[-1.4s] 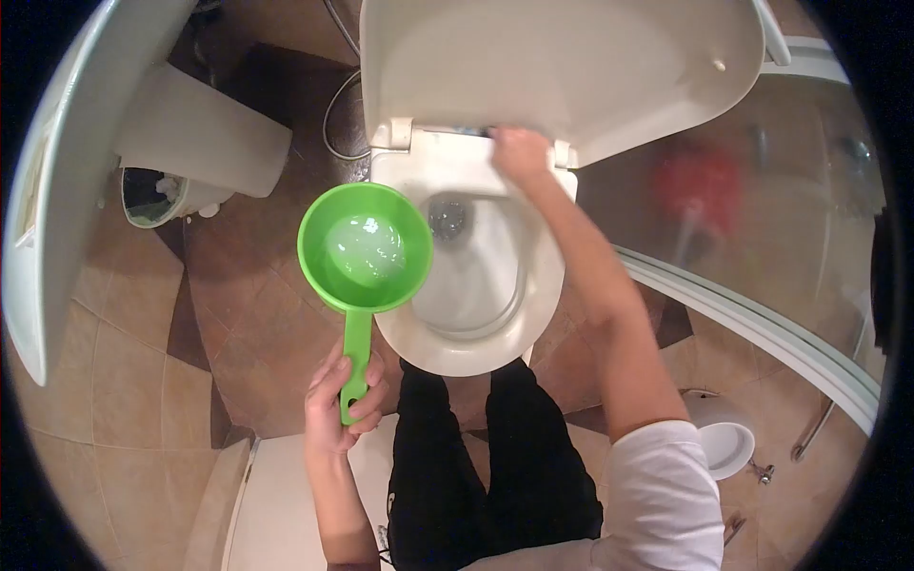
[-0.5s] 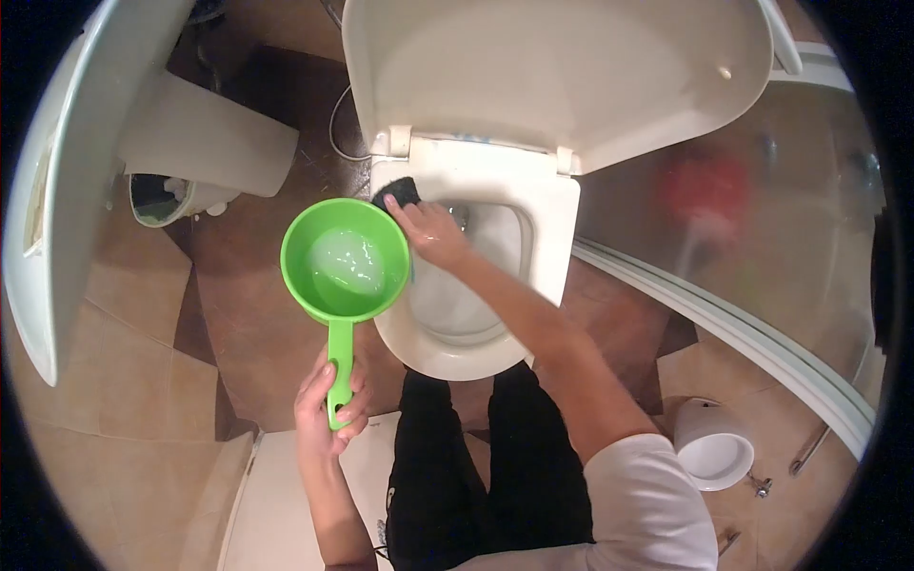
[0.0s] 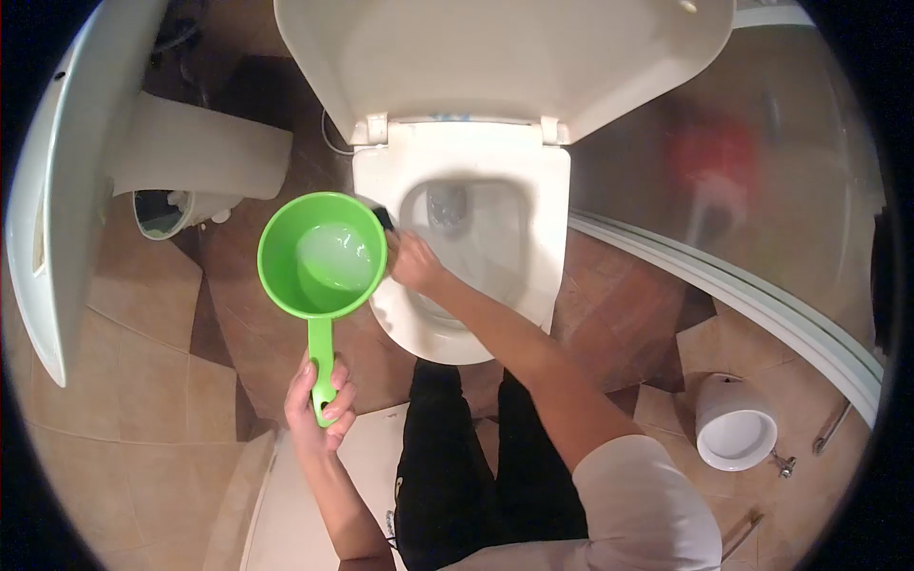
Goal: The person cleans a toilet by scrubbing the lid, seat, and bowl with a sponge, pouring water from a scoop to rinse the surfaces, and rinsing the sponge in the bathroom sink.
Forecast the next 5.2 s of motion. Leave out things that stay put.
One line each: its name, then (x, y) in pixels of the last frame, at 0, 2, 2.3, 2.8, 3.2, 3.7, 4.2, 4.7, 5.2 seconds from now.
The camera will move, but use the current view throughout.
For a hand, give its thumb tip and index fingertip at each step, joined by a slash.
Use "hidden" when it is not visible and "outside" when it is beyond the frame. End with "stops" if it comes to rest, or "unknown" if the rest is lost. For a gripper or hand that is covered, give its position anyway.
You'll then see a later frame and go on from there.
green plastic water scoop: (323, 263) hidden hidden hidden hidden (435, 274) (446, 176) (534, 115) (547, 140)
black scouring pad: (383, 218) hidden hidden hidden hidden (574, 217) (474, 138) (491, 132) (510, 126)

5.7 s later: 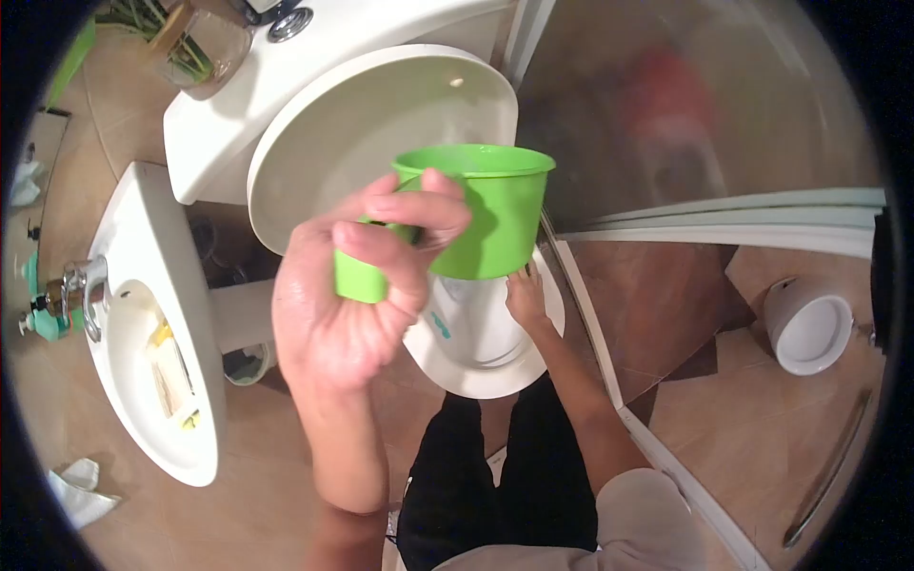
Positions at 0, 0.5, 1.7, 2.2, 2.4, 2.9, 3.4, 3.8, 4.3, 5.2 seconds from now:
green plastic water scoop: (478, 211) (433, 318) (115, 447) (128, 384) (136, 388) hidden hidden hidden (127, 398) (128, 389)
black scouring pad: (526, 268) (555, 312) (624, 444) (509, 383) (499, 334) (456, 263) (501, 270) (485, 325) (276, 414) (104, 355)
yellow dish soap bottle with red cap: (161, 337) (161, 337) (161, 337) (161, 337) (161, 337) (161, 337) (161, 337) (161, 337) (161, 337) (109, 332)
left hand: (383, 177)/(423, 174) (405, 320)/(432, 328) (126, 502)/(133, 488) (127, 438)/(135, 424) (137, 445)/(144, 430) (151, 424)/(152, 418) (146, 427)/(144, 422) (146, 444)/(143, 438) (138, 442)/(138, 426) (179, 425)/(151, 395)
right hand: (511, 286)/(509, 259) (549, 329)/(558, 309) (616, 444)/(618, 431) (519, 384)/(520, 372) (502, 330)/(505, 324) (451, 265)/(456, 259) (492, 286)/(491, 278) (490, 336)/(489, 334) (306, 425)/(290, 410) (89, 330)/(90, 321)

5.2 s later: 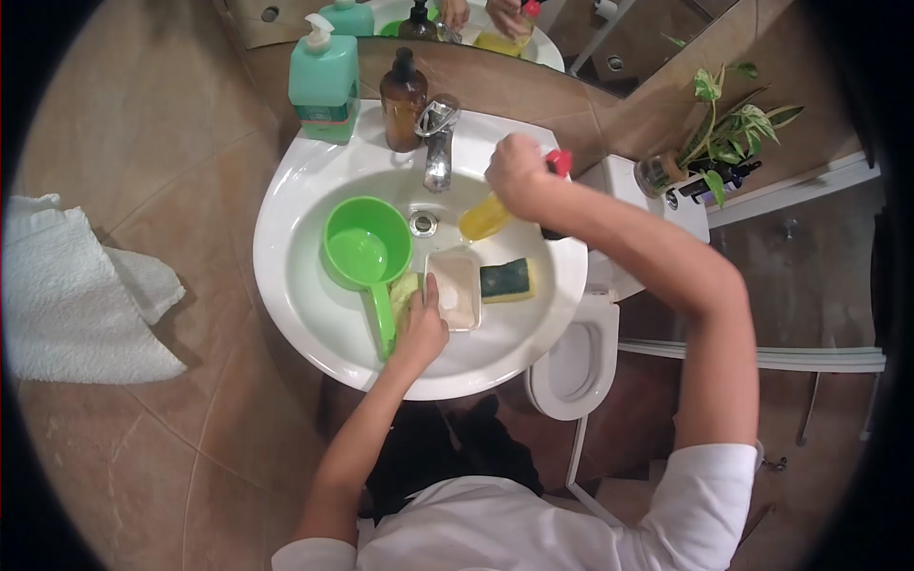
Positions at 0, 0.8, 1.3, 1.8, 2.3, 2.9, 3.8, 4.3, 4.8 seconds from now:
black scouring pad: (553, 231) (536, 150) (521, 181) (509, 206) (455, 225) (433, 240) (464, 258) stops
yellow dish soap bottle with red cap: (500, 207) (507, 139) stops
white tub of cleaning paste: (454, 290) (465, 280) (465, 280) (459, 276) (436, 319) (415, 333) (461, 305) (550, 183) (535, 195)
printed Spotless tub lid: hidden hidden hidden (418, 225) (418, 225) (418, 225) (540, 233) (590, 238) (548, 179)
left hand: (439, 319)/(427, 274) (441, 223)/(436, 215) (471, 214)/(475, 184) (456, 321)/(456, 314) (416, 365)/(422, 359) (400, 382)/(408, 371) (427, 352)/(437, 345) (519, 217)/(531, 195) (525, 201)/(514, 195)
right hand: (519, 193)/(511, 185) (510, 111)/(509, 108) (522, 218)/(523, 212) (501, 240)/(489, 228) (466, 245)/(455, 224) (448, 250)/(432, 234) (456, 298)/(450, 275) (599, 206)/(593, 201) (555, 151)/(560, 151)

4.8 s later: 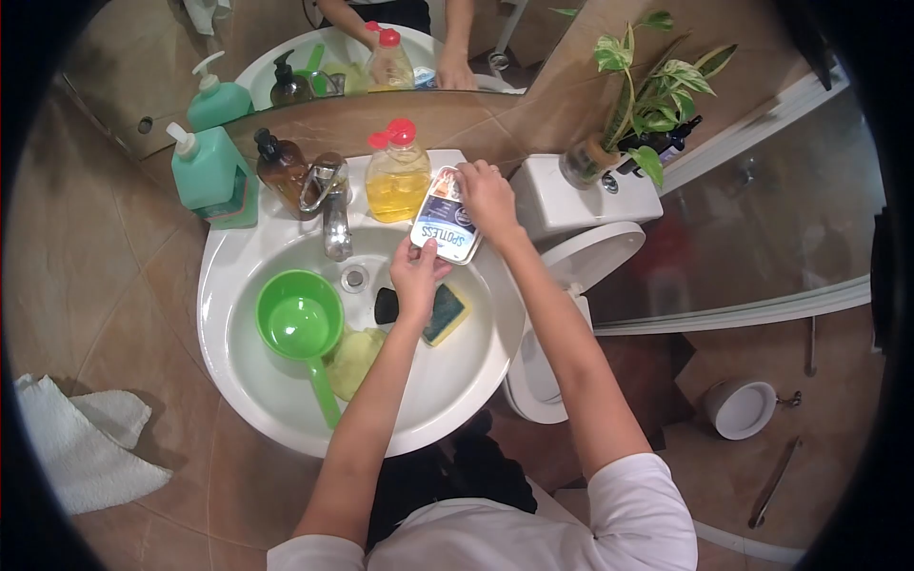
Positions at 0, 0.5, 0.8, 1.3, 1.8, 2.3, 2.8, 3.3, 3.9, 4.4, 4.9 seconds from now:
green plastic water scoop: (300, 320) (300, 320) (300, 320) (300, 320) (329, 300) (359, 284) (351, 275) (351, 277) (346, 282) (331, 289) (340, 309)
white tub of cleaning paste: (448, 228) (453, 215) (450, 195) stops
printed Spotless tub lid: (448, 216) (455, 202) (449, 182) stops
left hand: (435, 242)/(425, 236) (443, 230)/(433, 226) (352, 242)/(362, 253) (309, 179)/(323, 197) (316, 314)/(287, 286) (350, 278)/(348, 270) (338, 259)/(348, 258) (349, 266)/(358, 264) (338, 312)/(344, 323) (313, 316)/(318, 327) (325, 336)/(326, 351)
right hand: (457, 177)/(464, 173) (473, 162)/(478, 165) (476, 147)/(483, 150) (361, 264)/(349, 265) (344, 252)/(326, 254) (322, 252)/(317, 257) (358, 253)/(348, 256) (348, 278)/(355, 272) (421, 304)/(414, 303) (370, 412)/(363, 396) (372, 409)/(361, 395)

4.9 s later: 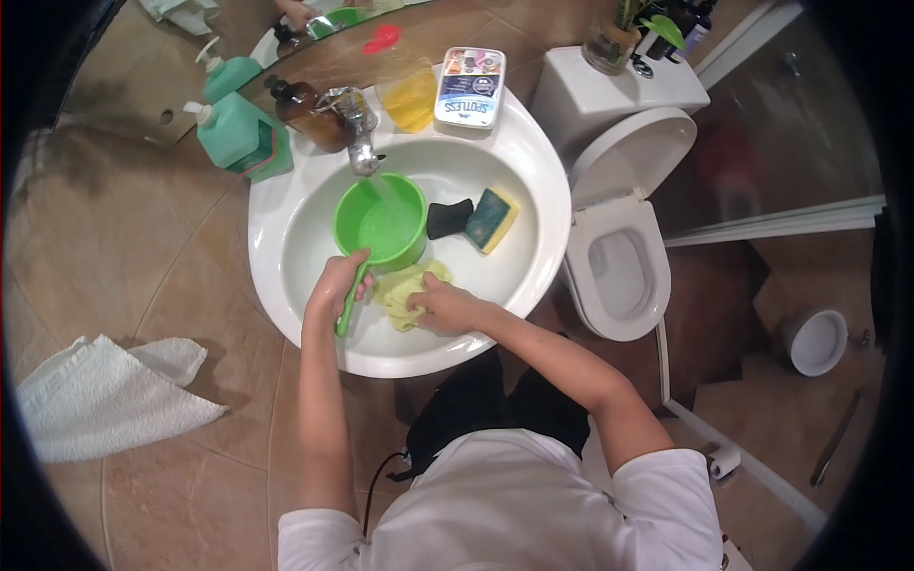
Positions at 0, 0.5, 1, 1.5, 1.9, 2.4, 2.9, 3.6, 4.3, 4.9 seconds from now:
green plastic water scoop: (380, 226) (407, 231) (414, 234) (412, 234) (413, 234) (401, 238) (402, 237) (401, 233) (382, 230) (430, 249)
yellow-green cloth: (407, 293) (420, 295) (425, 298) (430, 299) (430, 299) (429, 300) (432, 303) (429, 299) (418, 300) (453, 274)
left hand: (366, 252)/(370, 268) (395, 255)/(394, 270) (399, 250)/(400, 263) (397, 248)/(400, 260) (394, 245)/(399, 259) (377, 250)/(386, 263) (377, 251)/(388, 264) (371, 253)/(388, 265) (370, 257)/(385, 267) (408, 295)/(428, 293)
right hand: (423, 323)/(412, 310) (423, 318)/(410, 305) (423, 310)/(409, 299) (425, 305)/(414, 296) (423, 302)/(411, 294) (423, 304)/(411, 296) (424, 307)/(412, 296) (428, 304)/(412, 294) (422, 292)/(413, 286) (451, 329)/(440, 300)

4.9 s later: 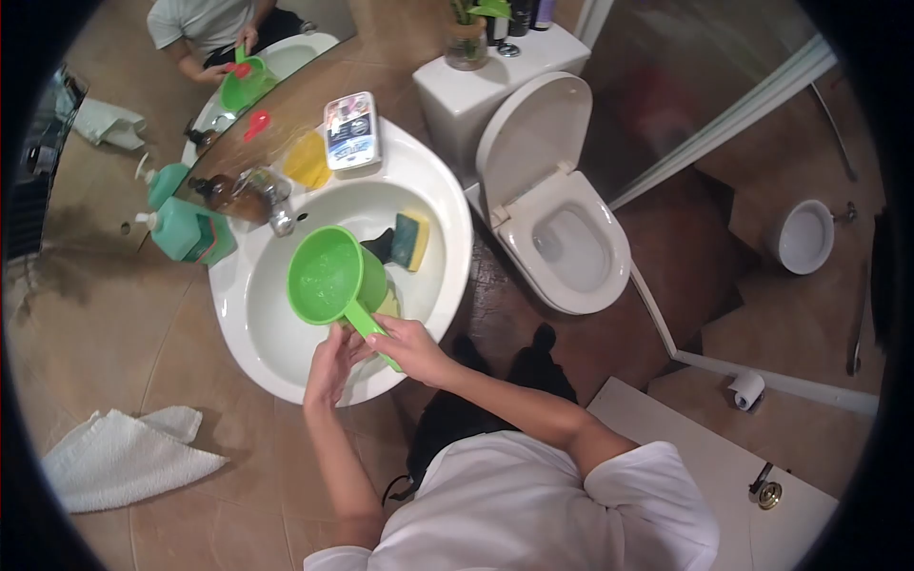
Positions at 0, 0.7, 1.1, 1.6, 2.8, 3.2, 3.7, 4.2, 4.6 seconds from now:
green plastic water scoop: (336, 280) (608, 193) (583, 136) (623, 108) (646, 86) (635, 72) (654, 147) (632, 138) (649, 173)
left hand: (337, 323)/(359, 318) (528, 190)/(527, 174) (533, 139)/(546, 118) (549, 101)/(566, 84) (543, 97)/(547, 78) (544, 91)/(547, 78) (555, 100)/(560, 90) stops
right hand: (370, 341)/(360, 320) (630, 244)/(621, 229) (617, 174)/(601, 167) (659, 150)/(642, 139) (683, 127)/(670, 114) (660, 113)/(645, 99) (691, 168)/(679, 162) (663, 153)/(663, 156) (666, 176)/(664, 179)

